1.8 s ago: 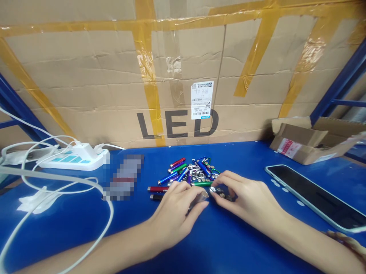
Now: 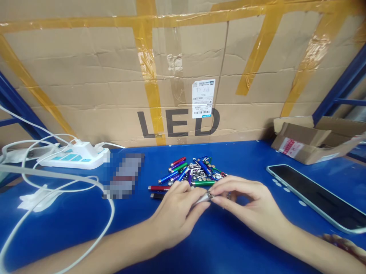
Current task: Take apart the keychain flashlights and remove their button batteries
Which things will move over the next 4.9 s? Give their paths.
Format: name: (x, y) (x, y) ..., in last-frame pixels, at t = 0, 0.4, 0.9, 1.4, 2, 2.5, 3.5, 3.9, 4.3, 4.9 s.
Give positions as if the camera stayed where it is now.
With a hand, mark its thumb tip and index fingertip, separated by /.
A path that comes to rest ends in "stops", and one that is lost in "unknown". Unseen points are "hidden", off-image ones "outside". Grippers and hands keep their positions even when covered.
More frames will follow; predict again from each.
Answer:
silver keychain flashlight: (201, 199) (205, 201) (206, 207) (205, 199) (210, 206) (212, 216) (208, 209) (190, 184) (192, 185) (194, 186)
left hand: (205, 200)/(207, 203) (208, 204)/(209, 208) (210, 210)/(210, 216) (204, 201)/(213, 201) (209, 209)/(213, 206) (211, 218)/(213, 216) (207, 210)/(214, 208) (193, 186)/(197, 185) (195, 189)/(199, 186) (196, 188)/(200, 186)
right hand: (213, 195)/(211, 197) (212, 198)/(212, 202) (215, 201)/(209, 203) (222, 196)/(215, 199) (221, 205)/(220, 205) (222, 212)/(225, 229) (222, 204)/(229, 218) (218, 187)/(230, 202) (216, 186)/(223, 187) (223, 190)/(223, 196)

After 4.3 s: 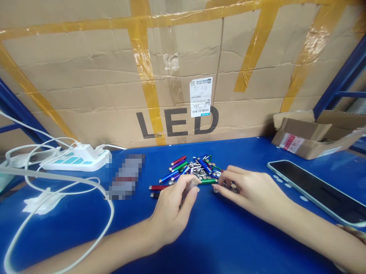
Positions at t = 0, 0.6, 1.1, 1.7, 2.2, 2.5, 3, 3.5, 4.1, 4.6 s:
silver keychain flashlight: (192, 183) (193, 185) (194, 185) (195, 189) (195, 191) (195, 191) (197, 191) (196, 191) (196, 191) (200, 196)
left hand: (194, 187)/(198, 184) (195, 187)/(200, 185) (196, 188)/(201, 186) (198, 192)/(203, 189) (199, 193)/(204, 190) (199, 192)/(204, 191) (200, 194)/(205, 192) (199, 195)/(205, 194) (199, 194)/(205, 193) (203, 199)/(210, 195)
right hand: (215, 184)/(223, 185) (223, 188)/(223, 194) (225, 186)/(218, 188) (222, 188)/(214, 188) (221, 189)/(213, 192) (221, 189)/(212, 192) (217, 185)/(210, 186) (216, 192)/(211, 191) (222, 185)/(209, 184) (224, 185)/(213, 182)

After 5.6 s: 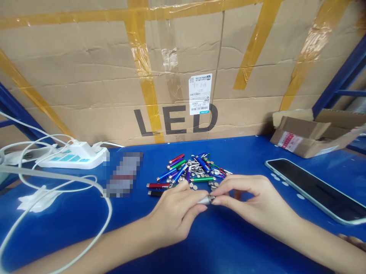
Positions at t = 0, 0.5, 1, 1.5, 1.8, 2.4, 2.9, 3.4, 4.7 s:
silver keychain flashlight: (203, 201) (206, 213) (207, 211) (194, 189) (190, 181) (192, 185) (193, 190) (197, 195) (202, 201)
silver flashlight end cap: (212, 199) (213, 213) (213, 211) (244, 175) (262, 165) stops
left hand: (203, 202)/(208, 206) (206, 211)/(205, 218) (205, 211)/(209, 220) (195, 190)/(201, 190) (191, 182)/(196, 182) (193, 186)/(197, 187) (193, 187)/(197, 191) (200, 194)/(204, 198) (205, 201)/(204, 212)
right hand: (211, 194)/(212, 199) (213, 207)/(219, 224) (206, 211)/(217, 229) (210, 198)/(215, 213) (211, 191)/(215, 204) (258, 160)/(254, 162) (245, 181)/(245, 182) (241, 184)/(234, 183) (219, 206)/(207, 200)

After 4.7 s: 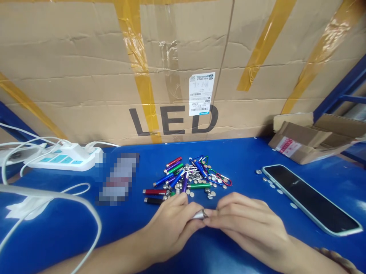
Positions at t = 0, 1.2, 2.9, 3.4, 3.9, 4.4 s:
left hand: (202, 218)/(200, 225) (202, 218)/(202, 225) (195, 209)/(198, 216) (200, 212)/(202, 218) (205, 217)/(202, 220) (208, 220)/(202, 223)
right hand: (216, 224)/(204, 222) (219, 225)/(209, 230) (247, 185)/(237, 181) (232, 191)/(228, 189) (220, 222)/(208, 220) (220, 217)/(209, 217)

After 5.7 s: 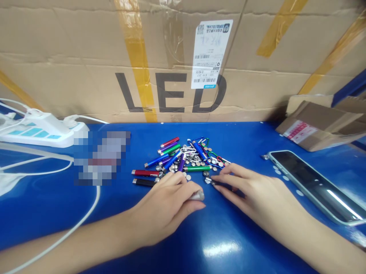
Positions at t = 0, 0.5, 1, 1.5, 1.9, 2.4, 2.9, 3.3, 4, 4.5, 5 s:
silver keychain flashlight: (197, 196) (197, 199) (198, 204) (198, 205) (193, 193) (191, 199) (200, 199) (199, 199) (208, 222) (209, 227) (197, 192)
silver flashlight end cap: (208, 180) (208, 180) (208, 180) (208, 180) (208, 180) (209, 190) (213, 192) (213, 200) (220, 224) (220, 228) (215, 194)
left hand: (199, 198)/(197, 203) (201, 201)/(197, 207) (204, 207)/(199, 207) (205, 210)/(200, 208) (199, 197)/(197, 201) (199, 201)/(193, 204) (197, 203)/(204, 203) (199, 201)/(206, 198) (205, 226)/(205, 219) (205, 224)/(205, 220) (195, 193)/(199, 194)
right hand: (220, 184)/(213, 185) (219, 185)/(215, 188) (223, 210)/(212, 210) (217, 216)/(208, 215) (214, 194)/(206, 182) (214, 192)/(207, 191) (220, 195)/(212, 192) (217, 202)/(211, 202) (220, 222)/(221, 238) (208, 232)/(232, 268) (213, 198)/(227, 221)

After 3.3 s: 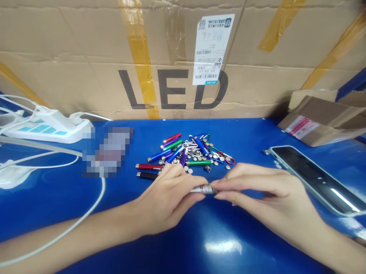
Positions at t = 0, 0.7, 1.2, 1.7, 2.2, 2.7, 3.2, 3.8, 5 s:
silver keychain flashlight: (200, 190) (209, 210) (210, 214) (198, 183) (196, 182) (198, 184) (197, 190) (192, 194) (206, 201)
silver flashlight end cap: (214, 189) (220, 211) (220, 215) (216, 185) (218, 176) stops
silver flashlight end cap: hidden hidden hidden hidden hidden (251, 155) (231, 161) hidden (216, 202)
left hand: (200, 191)/(207, 189) (206, 213)/(207, 208) (206, 211)/(207, 209) (197, 184)/(201, 185) (194, 184)/(200, 185) (195, 186)/(202, 186) (198, 192)/(201, 193) (198, 191)/(200, 194) (207, 203)/(204, 200)
right hand: (218, 191)/(212, 190) (220, 208)/(221, 225) (209, 218)/(231, 251) (214, 188)/(227, 209) (237, 156)/(244, 159) (258, 154)/(248, 152) (234, 161)/(224, 156) (219, 176)/(211, 172) (218, 202)/(221, 214)

